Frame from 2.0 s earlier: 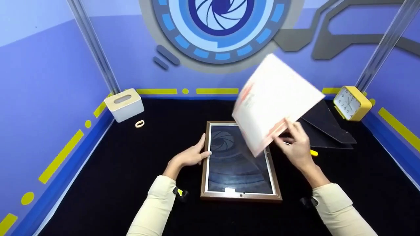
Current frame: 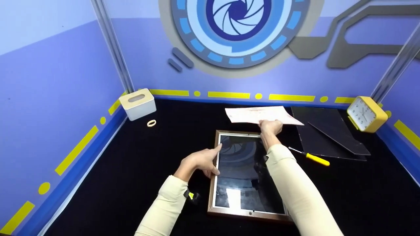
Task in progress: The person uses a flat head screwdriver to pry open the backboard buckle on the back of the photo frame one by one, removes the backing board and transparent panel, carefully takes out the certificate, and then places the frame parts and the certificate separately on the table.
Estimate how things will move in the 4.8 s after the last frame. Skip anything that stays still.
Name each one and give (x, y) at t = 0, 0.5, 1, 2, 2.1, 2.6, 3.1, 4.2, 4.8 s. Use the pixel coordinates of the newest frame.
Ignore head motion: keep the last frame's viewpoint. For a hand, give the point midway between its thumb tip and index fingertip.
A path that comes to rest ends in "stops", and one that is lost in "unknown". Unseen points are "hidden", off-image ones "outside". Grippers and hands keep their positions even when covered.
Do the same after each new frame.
left hand: (223, 160) (223, 162) (224, 162) (223, 161) (223, 162) (222, 163) (221, 171) (225, 162) (224, 146)

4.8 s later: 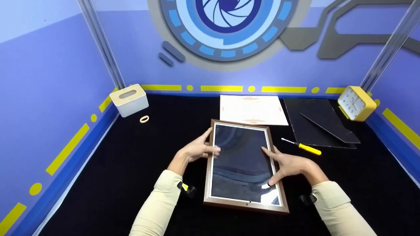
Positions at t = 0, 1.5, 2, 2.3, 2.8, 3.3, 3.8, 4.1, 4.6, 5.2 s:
right hand: (268, 166) (272, 163) (274, 158) (274, 158) (271, 158) (270, 159) (268, 160) (268, 159) (266, 161) (267, 155)

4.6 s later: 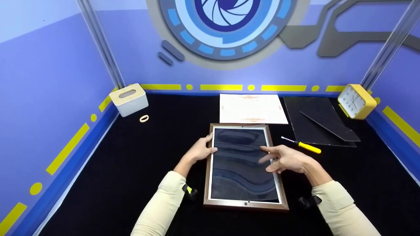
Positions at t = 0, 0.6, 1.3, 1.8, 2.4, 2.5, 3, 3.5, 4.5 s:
transparent panel: (243, 162) (244, 160) (254, 137) (229, 112) (183, 115) (184, 116) stops
left hand: (217, 142) (216, 140) (214, 140) (219, 149) (218, 162) stops
right hand: (265, 160) (267, 153) (277, 137) (252, 112) (205, 109) (204, 112) (198, 124) (194, 139) (247, 138)

